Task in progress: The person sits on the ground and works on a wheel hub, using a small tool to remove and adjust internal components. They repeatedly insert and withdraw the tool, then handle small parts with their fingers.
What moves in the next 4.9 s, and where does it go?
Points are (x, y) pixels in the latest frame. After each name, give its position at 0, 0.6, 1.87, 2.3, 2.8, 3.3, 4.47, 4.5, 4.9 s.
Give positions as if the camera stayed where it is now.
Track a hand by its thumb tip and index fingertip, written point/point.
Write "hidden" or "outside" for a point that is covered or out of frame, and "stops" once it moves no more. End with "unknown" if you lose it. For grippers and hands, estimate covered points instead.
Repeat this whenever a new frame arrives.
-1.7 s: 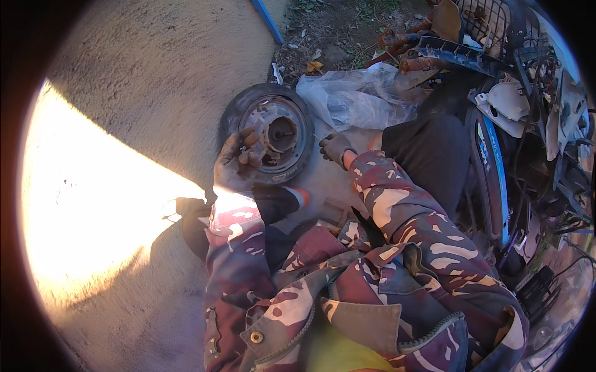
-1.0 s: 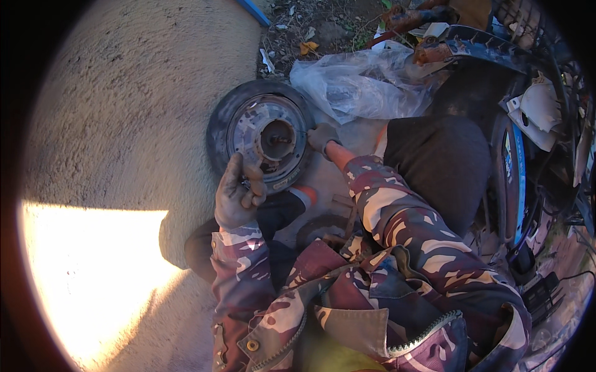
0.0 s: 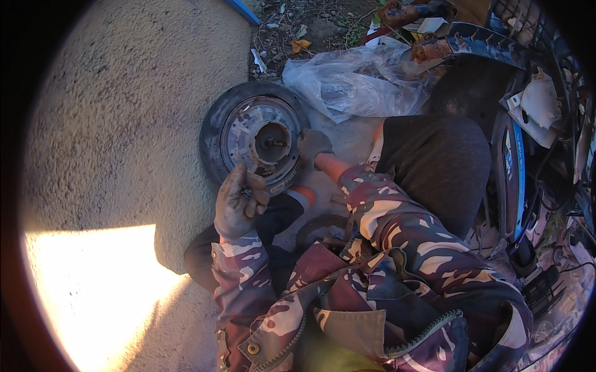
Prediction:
small metal hex key tool: (302, 136) hidden (294, 128) (292, 131) (287, 136) (289, 140) (289, 135) stops
handful of small bolts: (247, 193) (247, 190) (241, 179) (236, 186) (227, 201) stops
left hand: (232, 168)/(256, 182) (234, 164)/(257, 180) (232, 154)/(252, 171) (227, 161)/(249, 176) (217, 176)/(239, 191) (216, 180)/(237, 195) (220, 176)/(241, 193) stops
right hand: (299, 136)/(303, 138) (295, 138)/(300, 139) (292, 123)/(289, 134) (292, 129)/(295, 141) (285, 136)/(288, 139) (288, 138)/(292, 143) (285, 135)/(294, 136) (283, 136)/(292, 136) (286, 138)/(288, 139)

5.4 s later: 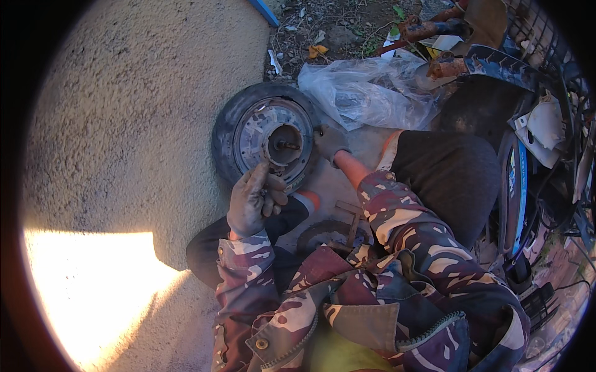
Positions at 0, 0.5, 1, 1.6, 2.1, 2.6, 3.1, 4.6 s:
small metal hex key tool: (317, 132) (310, 135) (316, 137) (314, 130) (317, 135) (318, 129) (313, 133) (266, 167)
handful of small bolts: (264, 193) (265, 192) (271, 190) hidden hidden (273, 186) (272, 186) (226, 265)
right hand: (314, 132)/(318, 132) (310, 137)/(310, 134) (313, 138)/(319, 136) (314, 132)/(318, 131) (313, 136)/(319, 137) (319, 131)/(320, 126) (312, 136)/(312, 133) (270, 175)/(273, 175)

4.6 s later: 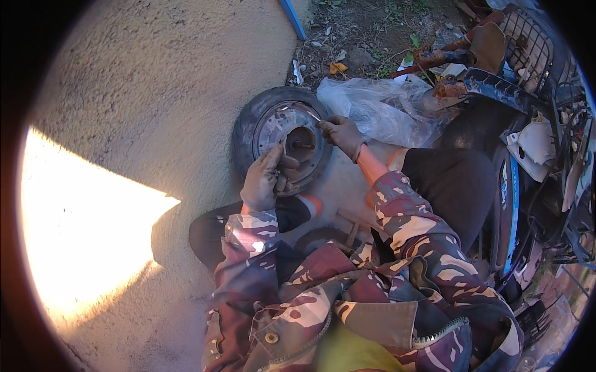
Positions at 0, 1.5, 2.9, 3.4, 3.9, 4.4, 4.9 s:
small metal hex key tool: (316, 118) (278, 146) (307, 105) (308, 103) stops
left hand: (275, 146)/(291, 161) (200, 213)/(218, 219) (258, 111)/(267, 124) (260, 110)/(268, 123) (266, 108)/(273, 120) (269, 110)/(275, 123) (267, 107)/(278, 120)
right hand: (319, 124)/(318, 127) (284, 152)/(290, 152) (306, 104)/(310, 109) (306, 102)/(310, 105) (304, 98)/(308, 110) (307, 103)/(313, 106) (306, 99)/(314, 100)

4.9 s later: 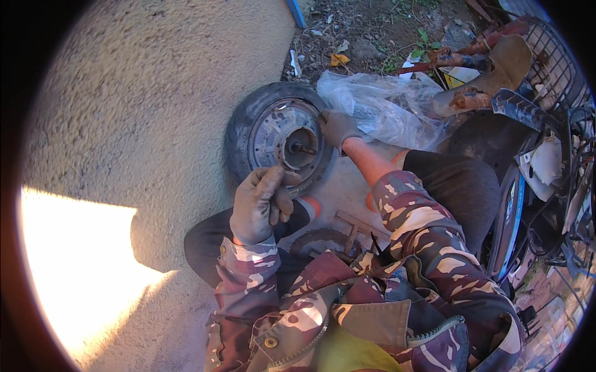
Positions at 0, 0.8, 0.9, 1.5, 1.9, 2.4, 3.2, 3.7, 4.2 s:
left hand: (274, 167)/(291, 181) (275, 167)/(292, 180) (275, 166)/(293, 180) (270, 168)/(288, 182) (239, 163)/(284, 171) (247, 163)/(285, 172) (258, 164)/(291, 171) stops
right hand: (317, 119)/(326, 117) (321, 119)/(325, 127) (323, 117)/(323, 131) (318, 115)/(323, 122) (313, 121)/(322, 126) (315, 116)/(321, 125) (319, 121)/(322, 132) (317, 116)/(321, 119) (318, 121)/(324, 130)

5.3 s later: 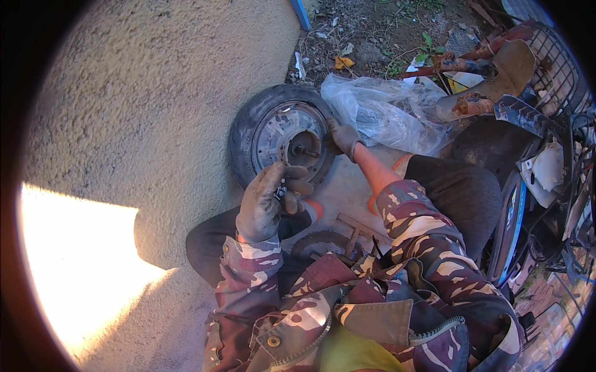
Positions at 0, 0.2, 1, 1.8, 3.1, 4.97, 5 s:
small metal hex key tool: (330, 125) (333, 121) (330, 124) (328, 122) (304, 117) (262, 124) (261, 123)
handful of small bolts: (280, 191) (281, 189) (280, 190) (281, 191) (259, 179) (181, 130) (179, 129)
left hand: (275, 164)/(300, 172) (277, 162)/(301, 171) (278, 163)/(300, 172) (278, 165)/(298, 173) (254, 156)/(276, 163) (169, 110)/(192, 111) (165, 111)/(188, 110)
right hand: (325, 123)/(331, 133) (325, 120)/(331, 125) (324, 126)/(325, 128) (329, 124)/(328, 121) (302, 115)/(312, 117) (263, 125)/(262, 121) (263, 124)/(261, 120)

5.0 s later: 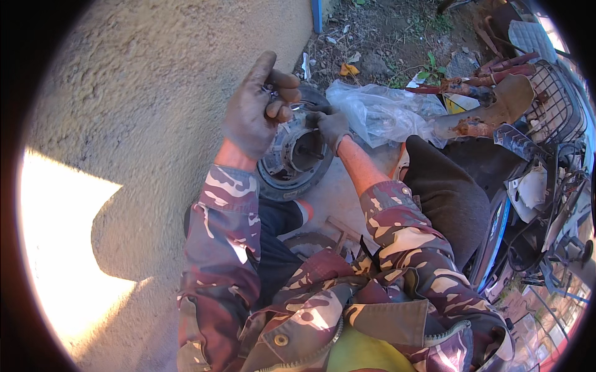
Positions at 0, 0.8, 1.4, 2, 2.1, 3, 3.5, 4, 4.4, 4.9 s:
small metal hex key tool: (312, 113) (314, 112) (309, 109) (315, 99) (315, 100) (302, 111) (296, 115) (303, 118) stops
handful of small bolts: (271, 92) (256, 98) (253, 99) (276, 90) (278, 90) (235, 103) (230, 106) (231, 108) (229, 107) (233, 103)
left hand: (261, 63)/(288, 74) (246, 70)/(269, 67) (253, 67)/(276, 79) (279, 56)/(300, 75) (280, 54)/(301, 77) (233, 67)/(261, 91) (226, 70)/(254, 93) (225, 70)/(253, 94) (224, 69)/(253, 93) (228, 87)/(239, 64)
right hand: (315, 115)/(312, 110) (317, 113)/(317, 115) (310, 112)/(315, 113) (314, 105)/(320, 107) (314, 108)/(319, 106) (300, 110)/(303, 110) (293, 118)/(296, 112) (299, 121)/(305, 117) (299, 113)/(305, 124) (297, 109)/(303, 119)

